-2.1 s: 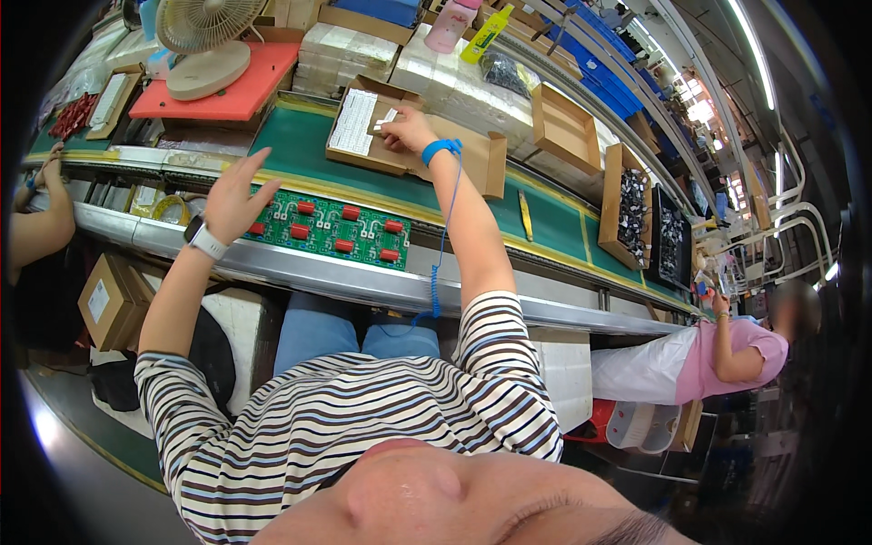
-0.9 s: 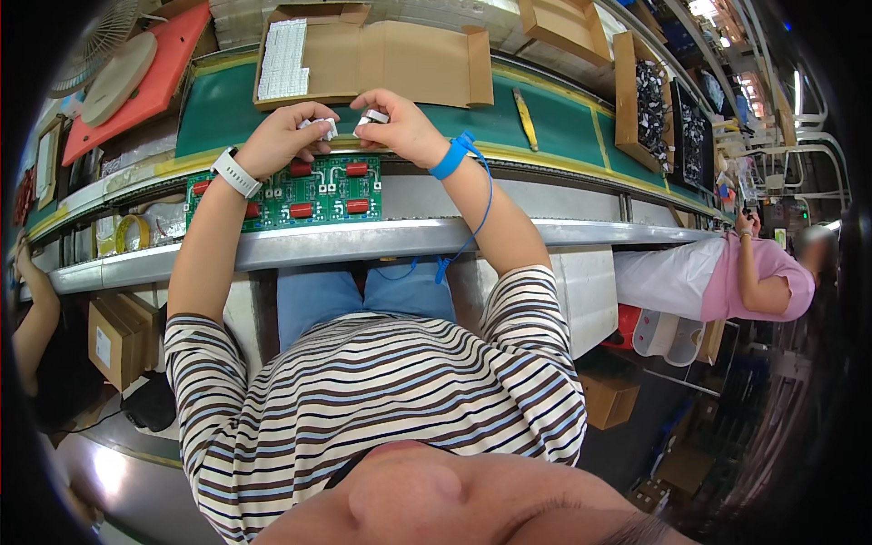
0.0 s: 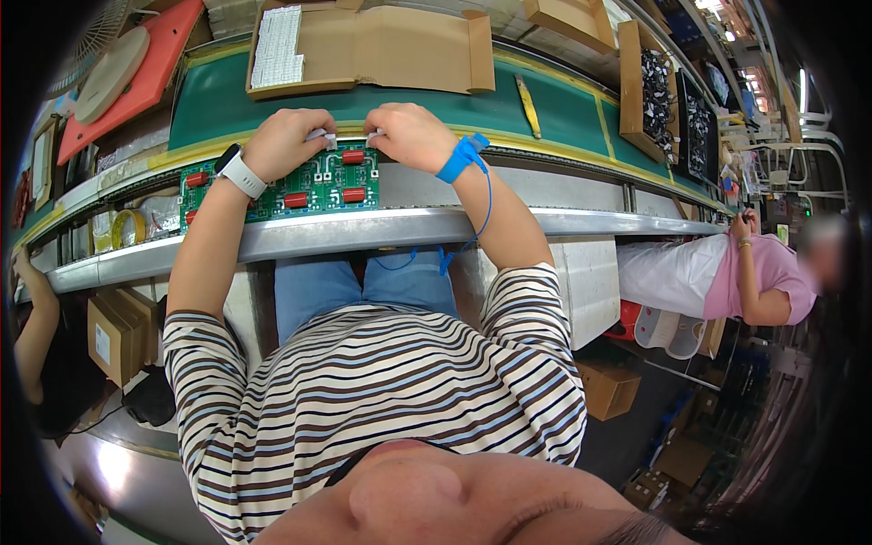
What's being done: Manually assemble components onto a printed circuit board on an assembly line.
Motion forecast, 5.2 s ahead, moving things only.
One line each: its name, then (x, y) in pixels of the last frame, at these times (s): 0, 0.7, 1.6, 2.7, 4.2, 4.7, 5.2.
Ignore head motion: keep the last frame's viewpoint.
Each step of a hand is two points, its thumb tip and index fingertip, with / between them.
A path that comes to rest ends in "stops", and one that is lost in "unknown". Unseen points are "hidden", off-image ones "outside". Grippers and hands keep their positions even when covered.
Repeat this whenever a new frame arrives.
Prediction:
small white connectors: (372, 136) hidden (326, 117) (302, 151) (381, 210) (373, 213) (389, 230)
small white connectors: (326, 138) hidden (276, 109) (267, 154) (270, 181) stops
left hand: (328, 139)/(330, 131) (293, 119)/(303, 105) (269, 104)/(270, 98) (277, 149)/(276, 139) (222, 73)/(275, 64) (223, 72)/(274, 65) (181, 179)/(168, 158)
right hand: (376, 140)/(374, 135) (350, 117)/(353, 111) (306, 119)/(303, 107) (318, 141)/(319, 131) (384, 184)/(383, 170) (378, 197)/(377, 178) (307, 62)/(318, 40)

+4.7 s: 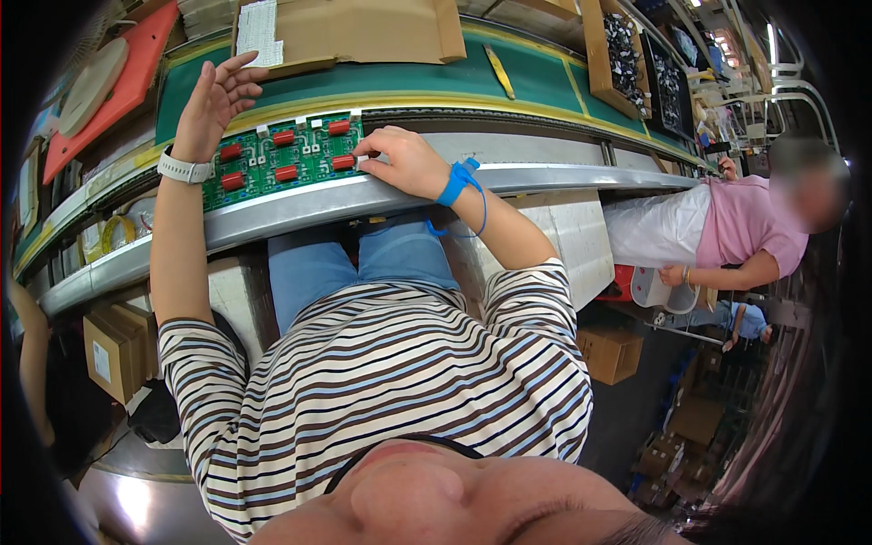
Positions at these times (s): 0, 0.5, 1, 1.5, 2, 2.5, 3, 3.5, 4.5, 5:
small white connectors: (362, 161) (379, 169) (379, 169) hidden hidden hidden hidden hidden hidden hidden
small white connectors: hidden hidden (288, 50) (259, 101) (272, 99) (278, 123) (278, 123) (307, 112) (352, 159) (353, 158)
small white connectors: hidden hidden hidden hidden (242, 127) (234, 127) (242, 132) (242, 134) (301, 168) (302, 169)
left hand: (207, 63)/(254, 56) (169, 174)/(155, 158) (186, 165)/(161, 136) (245, 106)/(265, 101) (242, 107)/(251, 110) (235, 126)/(236, 115) (239, 134)/(241, 123) (238, 138)/(240, 126) (298, 170)/(297, 159) (297, 171)/(295, 163)
right hand: (363, 169)/(361, 152) (283, 54)/(291, 34) (280, 66)/(286, 51) (261, 125)/(265, 84) (265, 112)/(260, 102) (278, 127)/(286, 118) (277, 127)/(285, 118) (308, 118)/(300, 109) (356, 163)/(352, 155) (355, 164)/(353, 157)

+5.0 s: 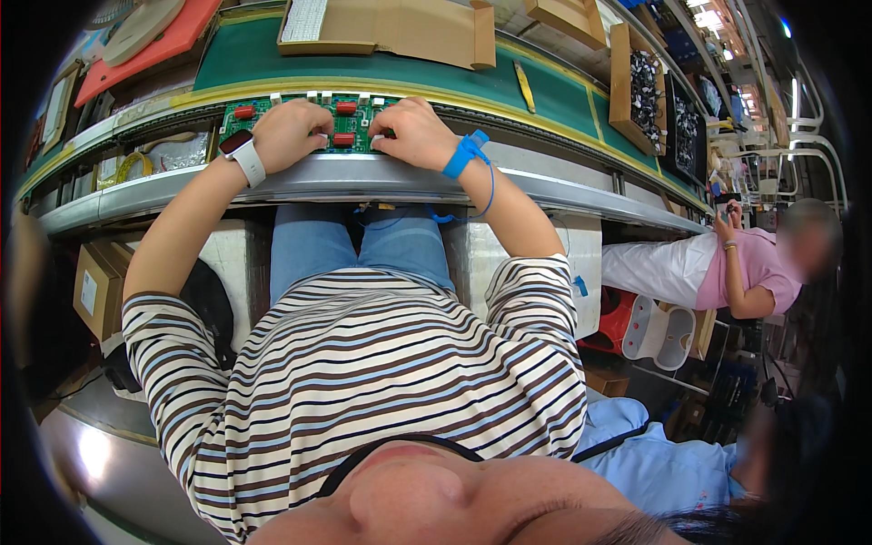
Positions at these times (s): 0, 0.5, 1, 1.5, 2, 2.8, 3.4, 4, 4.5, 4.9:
small white connectors: (327, 139) (326, 139) (360, 146) stops
small white connectors: hidden hidden hidden hidden hidden hidden outside (277, 45) (298, 65) (297, 87)
small white connectors: hidden hidden hidden hidden hidden hidden hidden (266, 73) (258, 77) (258, 95)
left hand: (322, 140)/(322, 132) (321, 143)/(322, 133) (324, 77)/(347, 63) (238, 77)/(242, 63) (213, 96)/(208, 86) (259, 102)/(246, 82) (259, 72)/(254, 50) (266, 47)/(285, 49) (263, 73)/(266, 77) (259, 96)/(262, 87)
right hand: (378, 144)/(377, 138) (378, 143)/(379, 127) (325, 132)/(326, 111) (366, 137)/(364, 133) (366, 140)/(365, 137) (315, 4)/outside (334, 2)/outside (275, 64)/(283, 35) (284, 77)/(283, 73) (293, 95)/(300, 87)

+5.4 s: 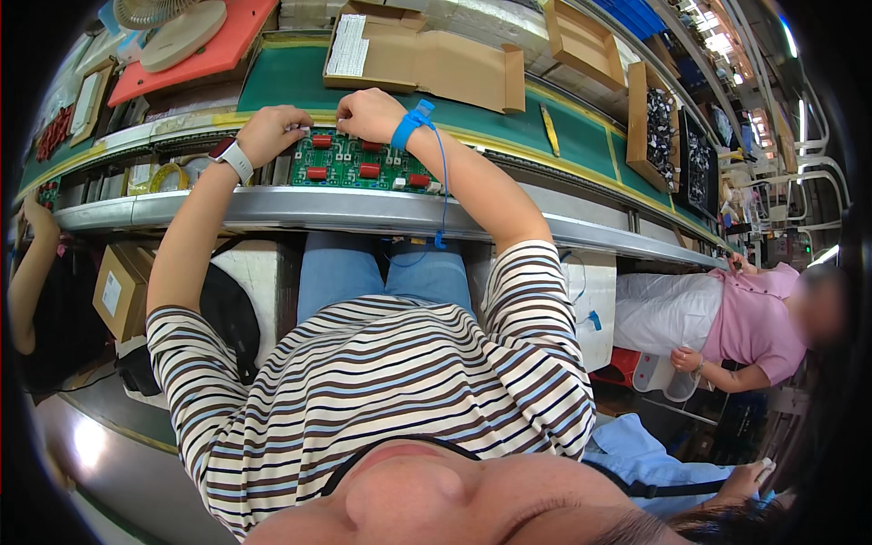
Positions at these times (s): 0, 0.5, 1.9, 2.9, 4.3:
small white connectors: (341, 123) hidden (386, 171) (381, 173) (336, 169)
small white connectors: (302, 131) (300, 131) (348, 173) (347, 176) (286, 160)
left hand: (303, 131)/(305, 121) (300, 116)/(309, 109) (345, 174)/(346, 166) (343, 177)/(348, 167) (291, 162)/(307, 146)
right hand: (341, 128)/(342, 121) (341, 132)/(340, 124) (385, 173)/(384, 165) (382, 177)/(383, 171) (338, 168)/(334, 161)

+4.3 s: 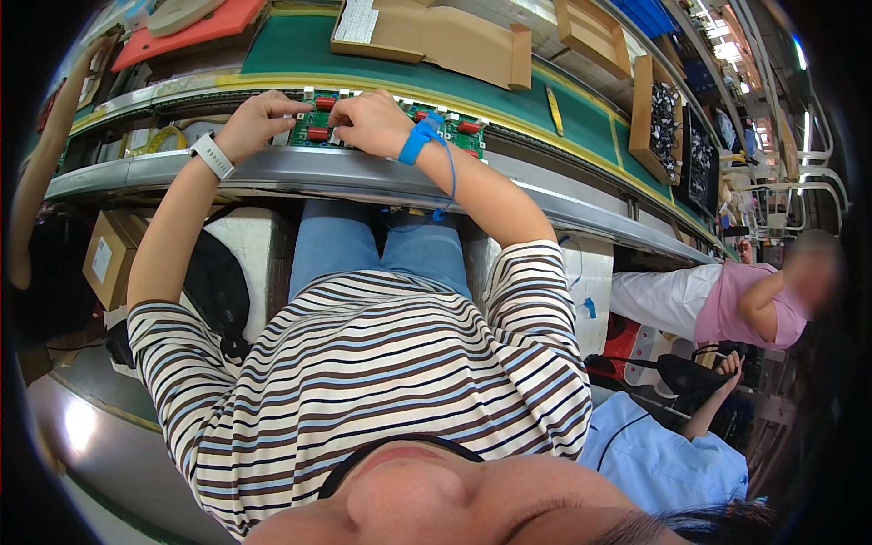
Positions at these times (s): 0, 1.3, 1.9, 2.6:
small white connectors: (286, 123) (301, 134) hidden hidden
left hand: (292, 125)/(309, 109) (298, 134)/(304, 121) (308, 137)/(316, 122) (307, 130)/(321, 107)
right hand: (339, 132)/(335, 126) (339, 141)/(337, 139) (328, 106)/(327, 100) (323, 95)/(319, 92)

